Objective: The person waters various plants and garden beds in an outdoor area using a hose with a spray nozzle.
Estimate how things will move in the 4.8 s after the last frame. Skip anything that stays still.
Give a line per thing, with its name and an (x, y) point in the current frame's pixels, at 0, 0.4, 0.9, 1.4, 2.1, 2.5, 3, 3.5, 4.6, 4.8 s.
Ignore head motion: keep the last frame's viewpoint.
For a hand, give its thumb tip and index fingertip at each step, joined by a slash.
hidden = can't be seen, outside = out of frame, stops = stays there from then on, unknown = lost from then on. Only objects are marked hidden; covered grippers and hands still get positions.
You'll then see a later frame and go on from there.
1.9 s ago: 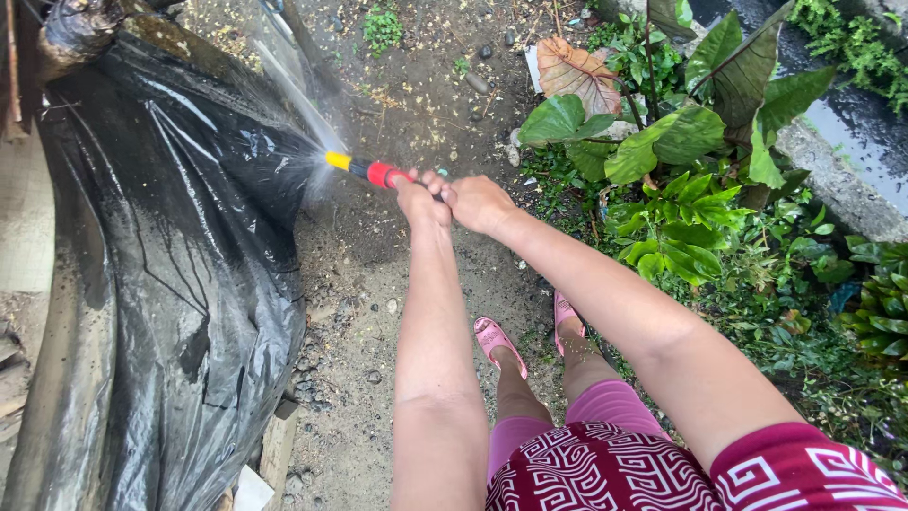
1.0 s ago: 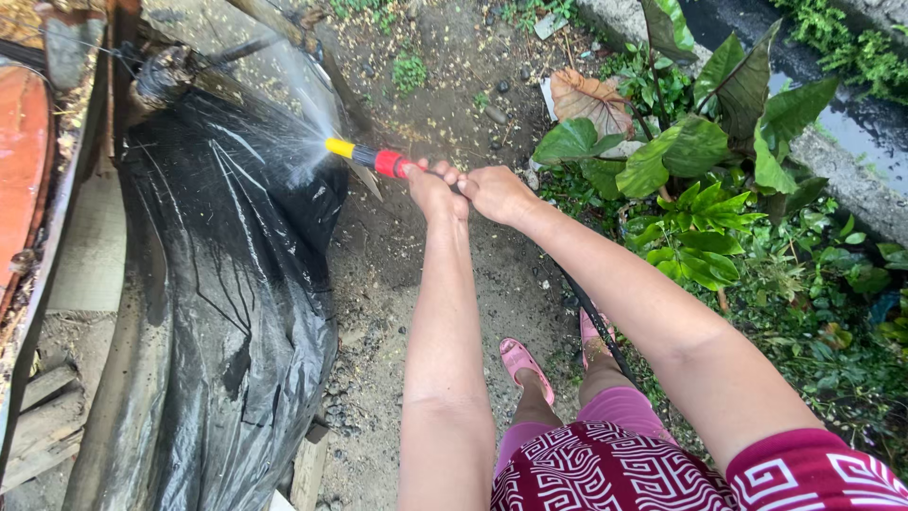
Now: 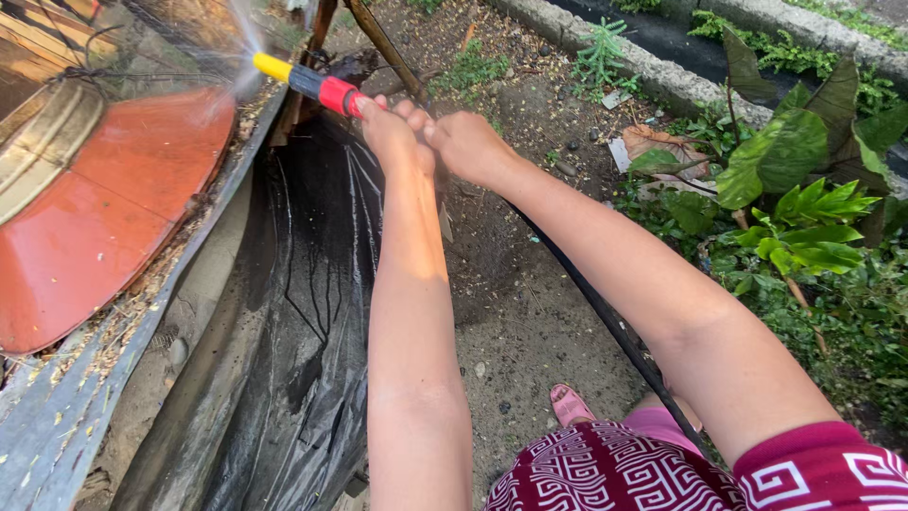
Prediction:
black hose with red and yellow spray nozzle: (336, 95) (289, 94) (277, 72) (351, 118) (290, 67) (275, 59) (328, 108) (290, 59) (321, 103) (266, 94)
left hand: (360, 103)/(383, 101) (310, 101)/(340, 102) (300, 79)/(331, 82) (369, 124)/(395, 124) (314, 81)/(341, 77) (300, 70)/(330, 69) (348, 118)/(374, 118) (316, 83)/(348, 74) (339, 118)/(371, 115) (293, 115)/(327, 106)
right hand: (429, 128)/(438, 146) (378, 142)/(386, 151) (375, 126)/(384, 139) (424, 155)/(434, 169) (385, 124)/(396, 144) (376, 119)/(389, 140) (408, 154)/(420, 184) (393, 138)/(406, 160) (410, 173)/(420, 194) (372, 174)/(385, 192)

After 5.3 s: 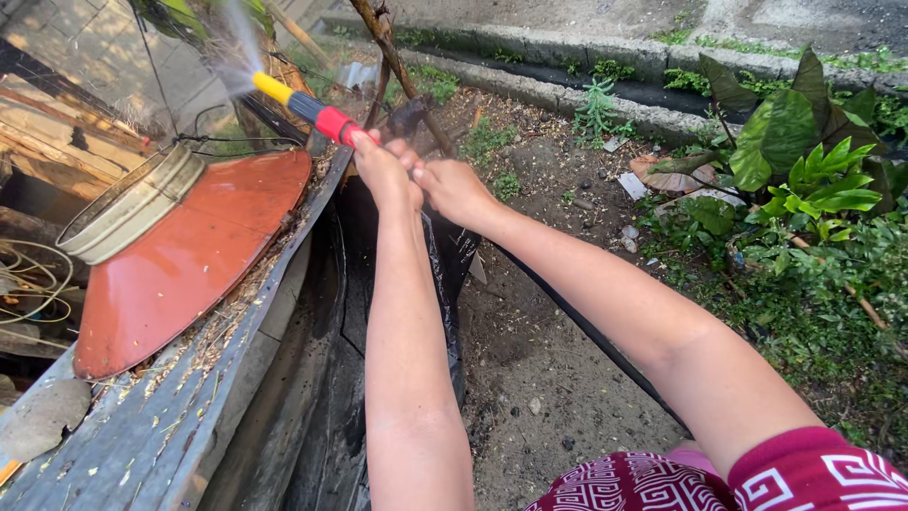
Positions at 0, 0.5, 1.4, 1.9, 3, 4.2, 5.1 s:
black hose with red and yellow spray nozzle: (333, 124) (329, 120) (317, 75) (305, 52) (370, 168) (403, 199) (322, 150)
left hand: (352, 135)/(376, 135) (350, 130)/(375, 133) (337, 93)/(370, 92) (328, 76)/(360, 72) (386, 176)/(410, 177) (416, 206)/(438, 208) (339, 156)/(368, 157)
right hand: (416, 169)/(427, 195) (413, 176)/(424, 202) (417, 150)/(423, 176) (412, 139)/(422, 174) (446, 213)/(455, 238) (468, 238)/(475, 259) (406, 196)/(417, 221)

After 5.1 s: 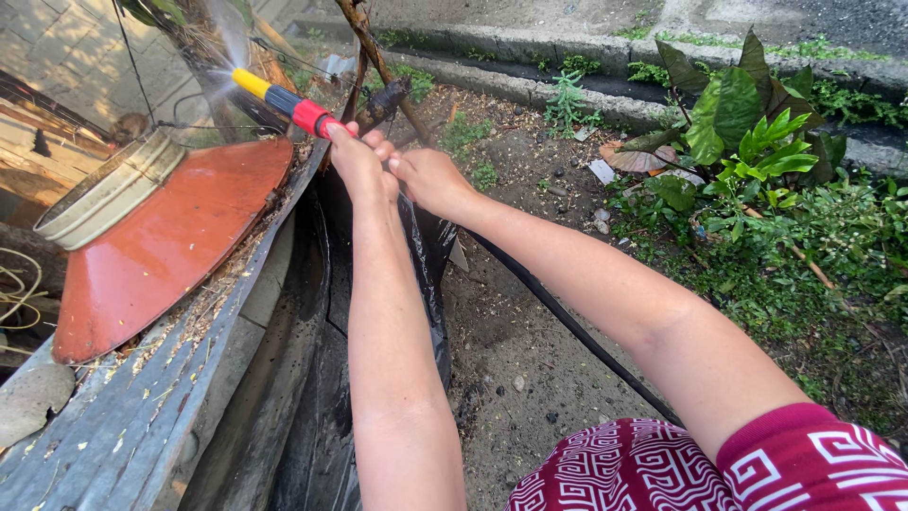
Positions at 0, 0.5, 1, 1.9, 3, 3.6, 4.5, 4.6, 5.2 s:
black hose with red and yellow spray nozzle: (311, 118) (290, 58) (363, 124) (309, 104) (313, 118) (301, 130) (358, 142) (373, 157) (374, 191)
left hand: (326, 126)/(354, 128) (309, 77)/(336, 82) (381, 134)/(401, 136) (327, 121)/(353, 125) (332, 132)/(357, 136) (319, 141)/(346, 149) (375, 159)/(396, 160) (388, 171)/(411, 175) (391, 204)/(413, 205)
right hand: (392, 160)/(402, 185) (379, 125)/(392, 155) (432, 166)/(441, 190) (399, 170)/(407, 200) (407, 181)/(414, 211) (396, 192)/(401, 217) (442, 209)/(446, 233) (454, 218)/(457, 240) (458, 250)/(463, 271)

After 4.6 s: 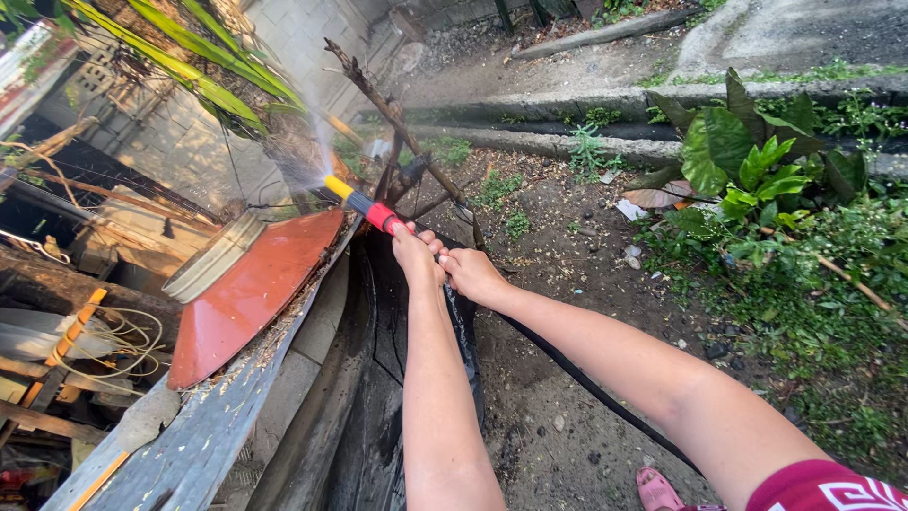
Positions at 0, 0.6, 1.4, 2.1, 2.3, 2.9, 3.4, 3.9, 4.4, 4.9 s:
black hose with red and yellow spray nozzle: (380, 216) (378, 240) (388, 254) (340, 267) (320, 265) (294, 280) (305, 299) (525, 335) (788, 421) (818, 452)
left hand: (393, 225)/(412, 227) (392, 249)/(411, 248) (402, 264)/(422, 262) (353, 273)/(378, 273) (336, 272)/(363, 270) (311, 287)/(338, 285) (321, 306)/(347, 304) (532, 343)/(553, 353) (783, 438)/(795, 457) (813, 462)/(827, 483)
right hand: (443, 257)/(448, 274) (445, 281)/(452, 298) (453, 300)/(458, 312) (405, 316)/(413, 334) (389, 315)/(397, 332) (367, 330)/(376, 342) (381, 352)/(387, 364) (571, 403)/(567, 403) outside outside

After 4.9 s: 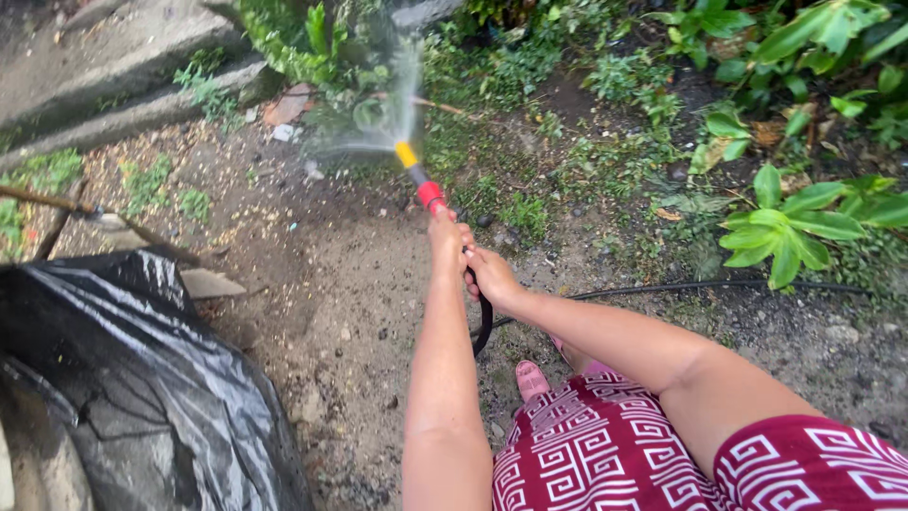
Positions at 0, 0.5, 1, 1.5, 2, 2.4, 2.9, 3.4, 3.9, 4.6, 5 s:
black hose with red and yellow spray nozzle: (430, 194) (453, 217) (454, 212) (617, 187) (541, 200) (662, 185) (614, 196) (452, 235) (523, 218) (903, 220) (899, 249)
left hand: (437, 205)/(452, 213) (457, 231)/(471, 240) (463, 226)/(474, 233) (608, 205)/(614, 219) (546, 215)/(553, 222) (655, 207)/(659, 217) (608, 214)/(617, 225) (457, 246)/(471, 254) (527, 230)/(535, 237) (876, 237)/(869, 255) (875, 266)/(873, 281)
right hand: (469, 253)/(463, 266) (488, 283)/(483, 295) (492, 275)/(487, 288) (613, 269)/(600, 278) (582, 265)/(576, 278) (669, 266)/(657, 277) (624, 277)/(616, 291) (496, 297)/(490, 309) (557, 285)/(547, 298) (878, 319)/(857, 329) (884, 346)/(866, 355)

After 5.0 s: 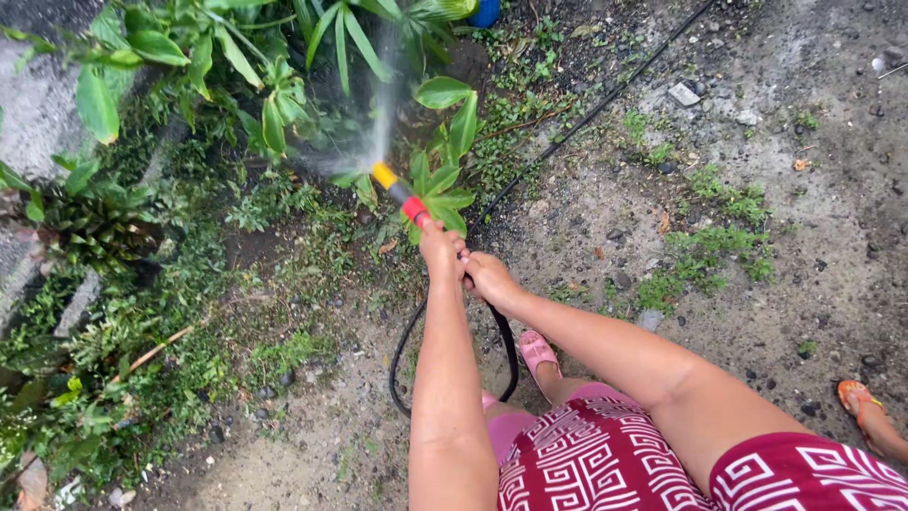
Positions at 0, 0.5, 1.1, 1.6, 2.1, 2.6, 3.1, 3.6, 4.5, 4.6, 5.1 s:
black hose with red and yellow spray nozzle: (414, 209) (358, 250) (372, 223) (375, 179) (460, 118) (546, 76) (549, 85) (458, 126) (518, 95) (540, 84) (652, 27)
left hand: (424, 221)/(439, 225) (372, 256)/(390, 256) (382, 233)/(397, 238) (387, 191)/(401, 194) (469, 133)/(480, 139) (547, 96)/(554, 108) (552, 107)/(559, 113) (464, 138)/(479, 146) (517, 114)/(527, 123) (543, 105)/(550, 112) (647, 48)/(652, 63)
right hand: (466, 263)/(466, 277) (412, 293)/(412, 308) (418, 278)/(414, 292) (429, 234)/(424, 246) (508, 177)/(503, 190) (580, 142)/(575, 157) (588, 145)/(582, 161) (502, 177)/(499, 186) (567, 145)/(560, 156) (588, 135)/(582, 148) (687, 93)/(681, 107)

